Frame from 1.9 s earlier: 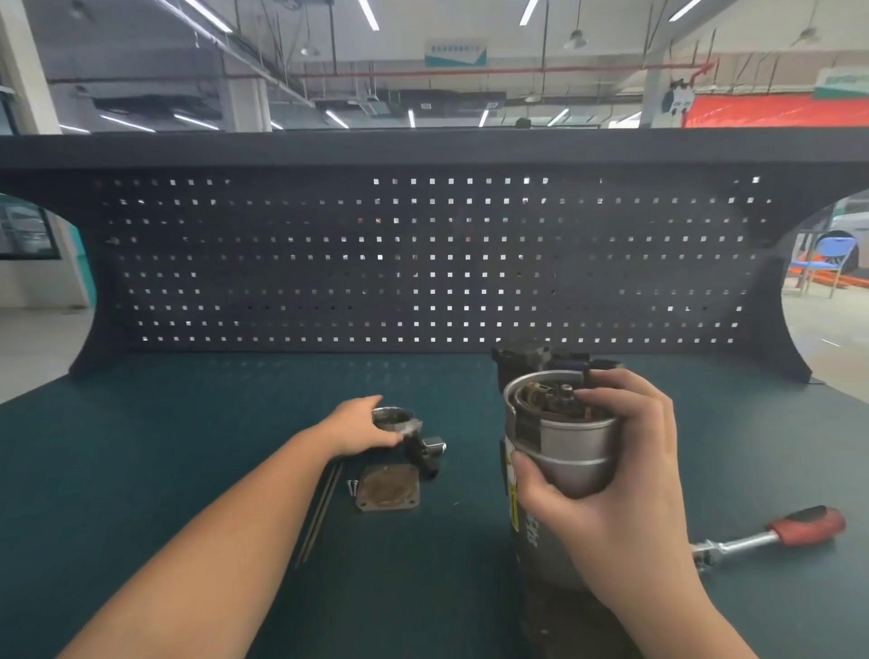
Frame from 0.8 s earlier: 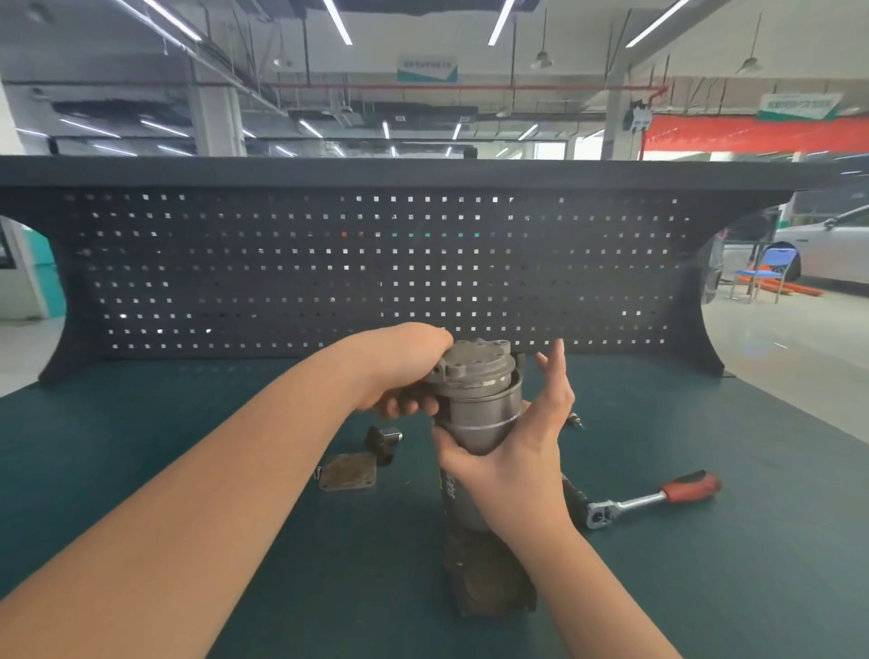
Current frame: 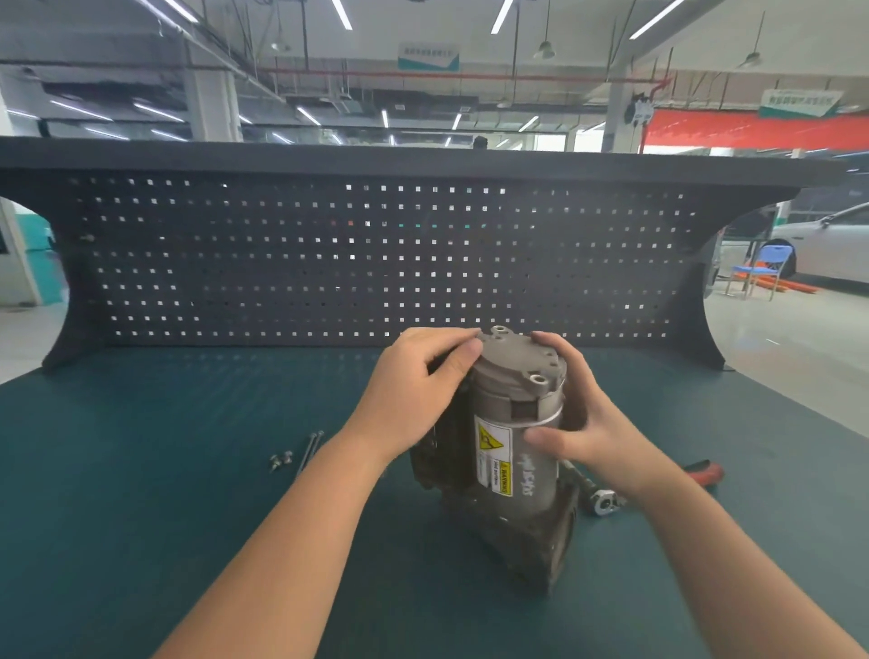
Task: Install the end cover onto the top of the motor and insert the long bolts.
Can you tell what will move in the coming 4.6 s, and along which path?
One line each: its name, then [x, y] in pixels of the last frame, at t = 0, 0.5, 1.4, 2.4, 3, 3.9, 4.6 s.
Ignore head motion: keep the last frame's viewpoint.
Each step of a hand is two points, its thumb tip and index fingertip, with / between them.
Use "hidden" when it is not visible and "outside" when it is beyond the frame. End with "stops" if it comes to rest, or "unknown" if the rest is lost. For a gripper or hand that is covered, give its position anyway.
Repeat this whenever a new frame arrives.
round gray end cover: [519, 360] [529, 355] [529, 355] hidden [533, 366] stops
long steel bolt: [315, 448] [315, 448] [315, 448] [315, 448] [315, 448] [315, 448] [300, 477]
left hand: [473, 340]/[483, 327] [492, 318]/[498, 346] [436, 305]/[463, 322] [506, 343]/[491, 320] [497, 343]/[495, 313] [496, 342]/[490, 311] [293, 492]/[282, 495]
right hand: [511, 439]/[519, 339] [478, 378]/[525, 348] [545, 398]/[487, 337] unknown

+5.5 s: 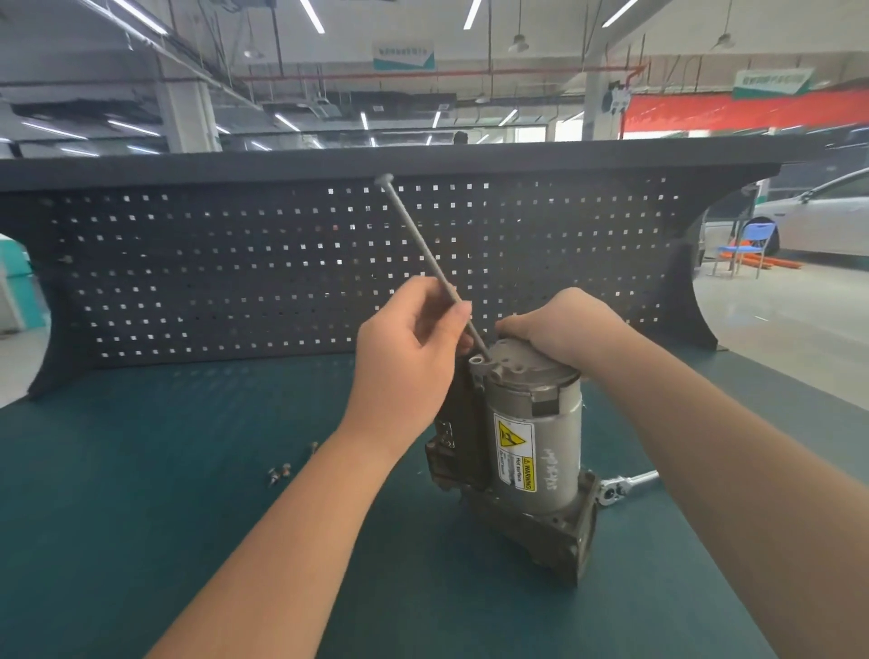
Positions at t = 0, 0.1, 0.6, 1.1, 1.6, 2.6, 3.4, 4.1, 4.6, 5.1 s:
long steel bolt: [436, 266] [430, 272] [452, 264] [484, 287] [487, 425] [482, 419] [483, 419] hidden hidden hidden
long steel bolt: [299, 487] [299, 487] [299, 487] [299, 487] [299, 487] [299, 487] [310, 481] [501, 232] [575, 231] [618, 252]
left hand: [459, 304]/[466, 310] [454, 307]/[461, 314] [467, 306]/[471, 312] [482, 331]/[489, 340] [484, 330]/[492, 319] [482, 465]/[492, 456] [299, 506]/[291, 501] [521, 289]/[549, 297] [563, 307]/[566, 324] [590, 359]/[570, 357]
right hand: [494, 321]/[540, 337] [494, 320]/[541, 335] [493, 320]/[538, 336] [490, 324]/[533, 335] [487, 325]/[529, 335] [487, 321]/[533, 337] [488, 321]/[526, 343] [518, 317]/[515, 332] [558, 146]/[558, 163] [624, 158]/[619, 184]

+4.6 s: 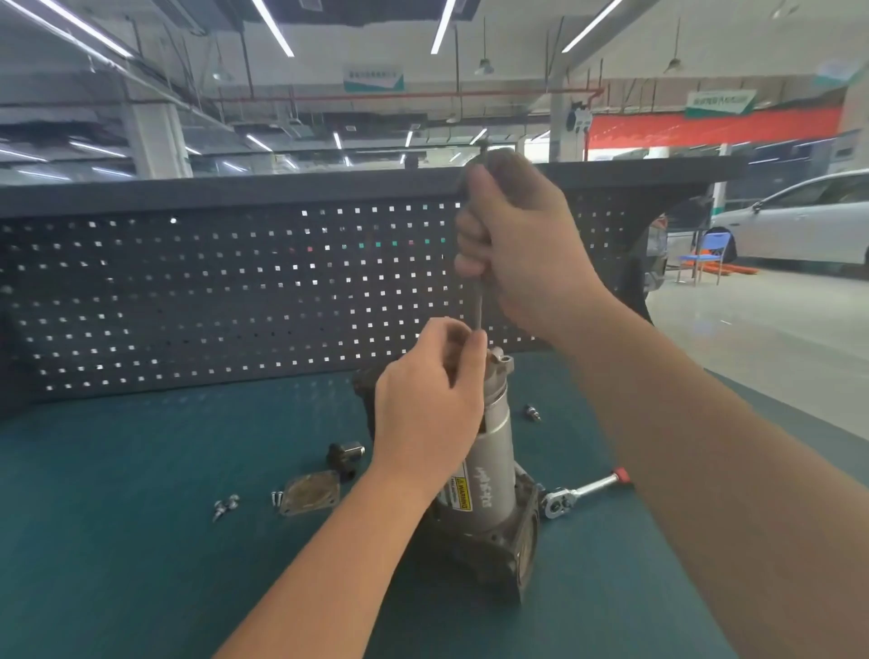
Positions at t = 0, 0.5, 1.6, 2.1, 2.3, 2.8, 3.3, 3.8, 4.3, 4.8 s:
long steel bolt: [479, 258] [527, 276] [512, 431] [511, 420] stops
red-handled ratchet wrench: [603, 482] [603, 482] [603, 482] [603, 482] [603, 482] [603, 482] [620, 475] [619, 482] [627, 493] [631, 491]
left hand: [482, 329]/[486, 345] [512, 378]/[495, 376] [483, 358]/[482, 383] [506, 354]/[505, 334] [507, 356]/[512, 321] [502, 352]/[514, 333] [490, 335]/[499, 330] [477, 337]/[477, 379] [481, 336]/[479, 374] [475, 334]/[482, 346]
right hand: [464, 177]/[460, 194] [532, 187]/[524, 212] [549, 408]/[524, 391] [517, 467]/[511, 457] [518, 473]/[512, 461] [549, 449]/[538, 448] [552, 504]/[559, 492] [540, 502]/[554, 496] [546, 508]/[559, 514] [546, 484]/[555, 484]

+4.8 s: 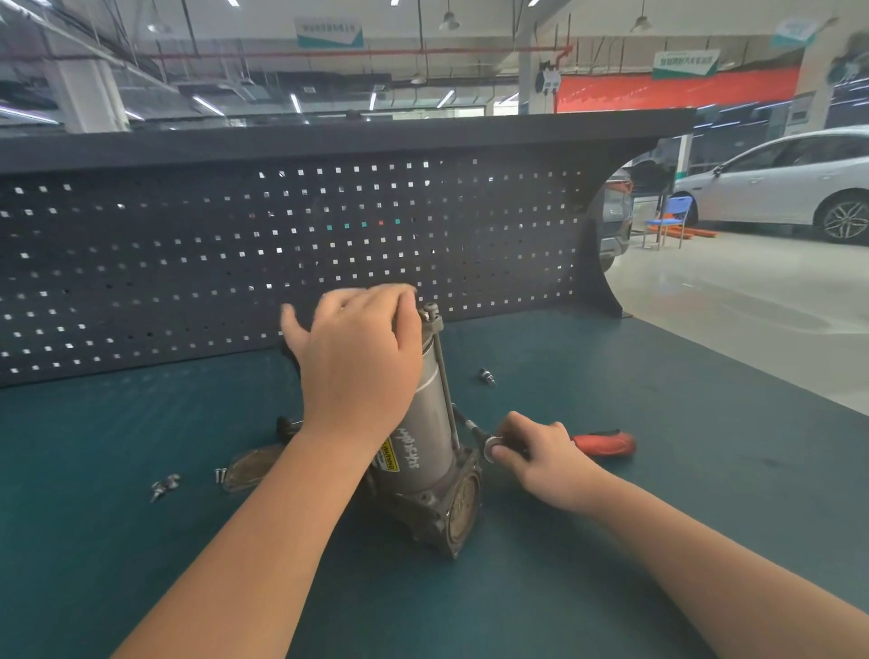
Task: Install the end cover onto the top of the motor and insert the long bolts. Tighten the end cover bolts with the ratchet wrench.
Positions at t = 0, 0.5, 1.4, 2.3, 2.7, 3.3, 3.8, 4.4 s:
silver cylindrical motor assembly: [413, 438] [411, 440] [335, 505] [328, 488] stops
round gray end cover: [428, 326] [407, 329] [219, 524] [240, 544] stops
long steel bolt: [444, 380] [446, 386] [296, 496] [312, 501] stops
red-handled ratchet wrench: [568, 444] [571, 452] [550, 465] [558, 456] [583, 441] [594, 432] [566, 434] [513, 454]
metal socket extension bar: [471, 427] [468, 426] [447, 432] [460, 422] [483, 419] [546, 472] [469, 446] [469, 446]
left hand: [398, 293]/[411, 306] [455, 319]/[399, 284] [229, 542]/[221, 463] [419, 440]/[440, 442] [496, 412]/[528, 420] [556, 464]/[568, 478] [488, 362]/[503, 368] [286, 303]/[306, 307]
right hand: [490, 443]/[500, 443] [483, 465]/[490, 438] [378, 583]/[375, 468] [490, 460]/[524, 458] [510, 438]/[527, 455] [513, 425]/[536, 426] [511, 426]/[495, 422] [489, 467]/[492, 479]

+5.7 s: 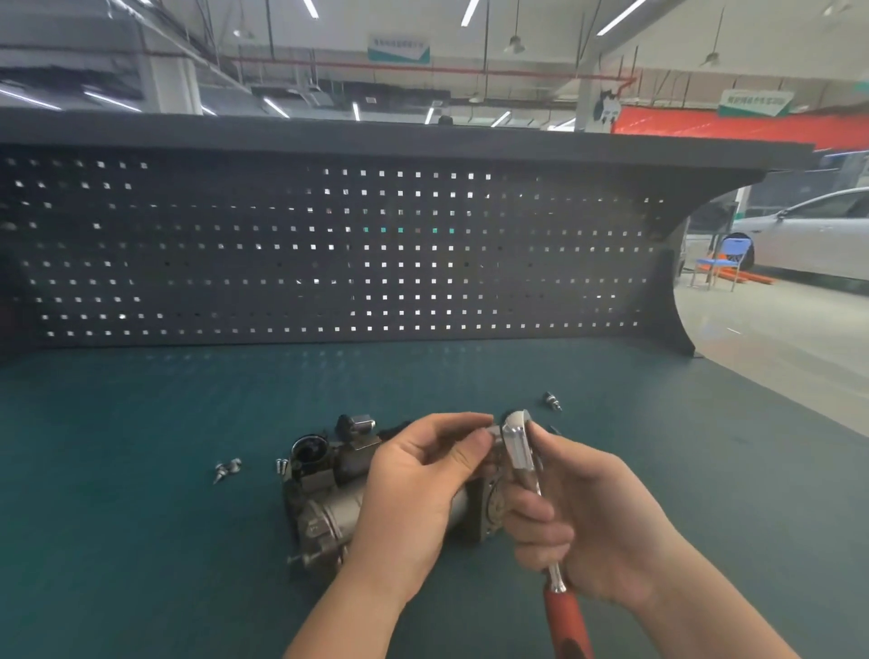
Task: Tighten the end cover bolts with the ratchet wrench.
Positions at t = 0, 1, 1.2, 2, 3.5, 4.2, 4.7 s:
silver cylindrical motor assembly: [364, 496] [389, 505] [380, 514] [388, 516] [485, 452] [485, 461] [483, 472]
round gray end cover: [312, 535] [313, 552] [319, 549] [316, 549] [496, 324] [495, 341] [499, 349]
long steel bolt: hidden [386, 519] [363, 531] [359, 526] [532, 398] [526, 406] [527, 411]
red-handled ratchet wrench: [543, 537] [492, 474] [444, 495] [436, 488] [583, 478] [587, 485] [595, 499]
left hand: [491, 439]/[495, 417] [338, 640]/[280, 459] [367, 618]/[291, 448] [352, 611]/[323, 451] [535, 341]/[522, 310] [526, 348]/[516, 315] [528, 350]/[535, 292]
right hand: [522, 432]/[503, 468] [430, 479]/[454, 480] [382, 496]/[385, 487] [400, 497]/[388, 494] [524, 421]/[519, 407] [518, 426]/[527, 426] [519, 438]/[530, 432]

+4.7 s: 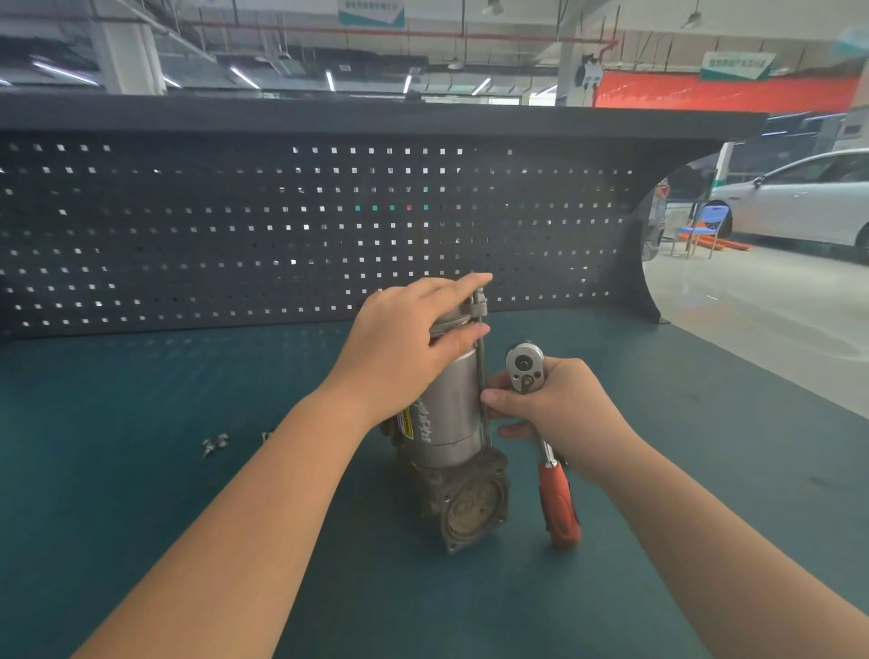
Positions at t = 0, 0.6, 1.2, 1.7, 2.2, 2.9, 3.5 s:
red-handled ratchet wrench: [546, 448] [625, 377] [521, 247] [519, 228] [586, 211] [607, 258] [634, 220]
left hand: [482, 319]/[489, 266] [480, 296]/[485, 294] [421, 210]/[487, 266] [487, 277]/[498, 266] [486, 274]/[498, 268] [483, 270]/[497, 279] [498, 267]/[501, 280]
right hand: [480, 399]/[489, 394] [522, 324]/[566, 315] [480, 252]/[469, 228] [482, 252]/[460, 218] [599, 166]/[610, 255] [549, 202]/[549, 223] [588, 181]/[611, 222]

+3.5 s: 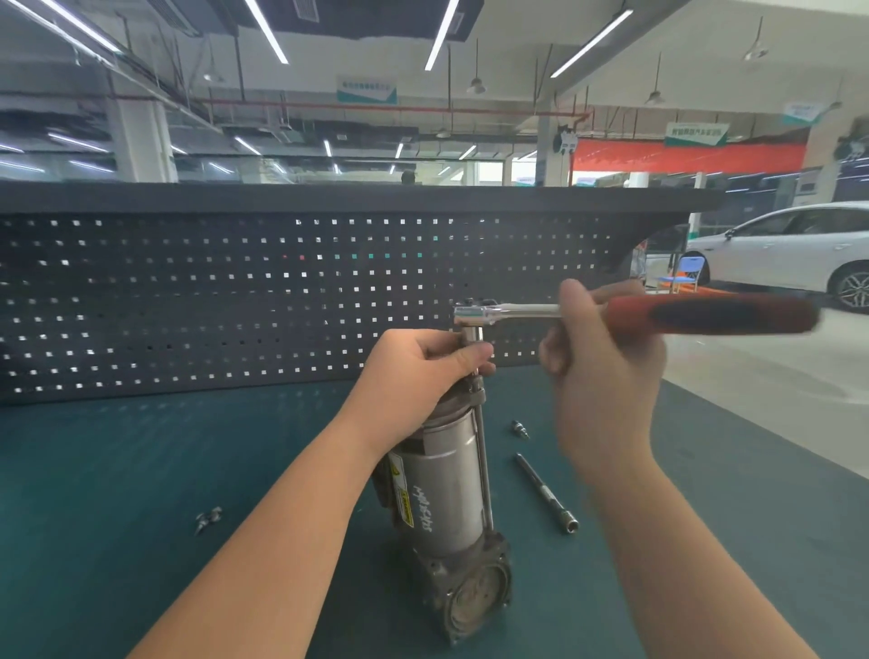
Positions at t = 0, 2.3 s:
red-handled ratchet wrench: [611, 314] [563, 361]
right hand: [568, 278]/[591, 316] [498, 329]/[506, 332]

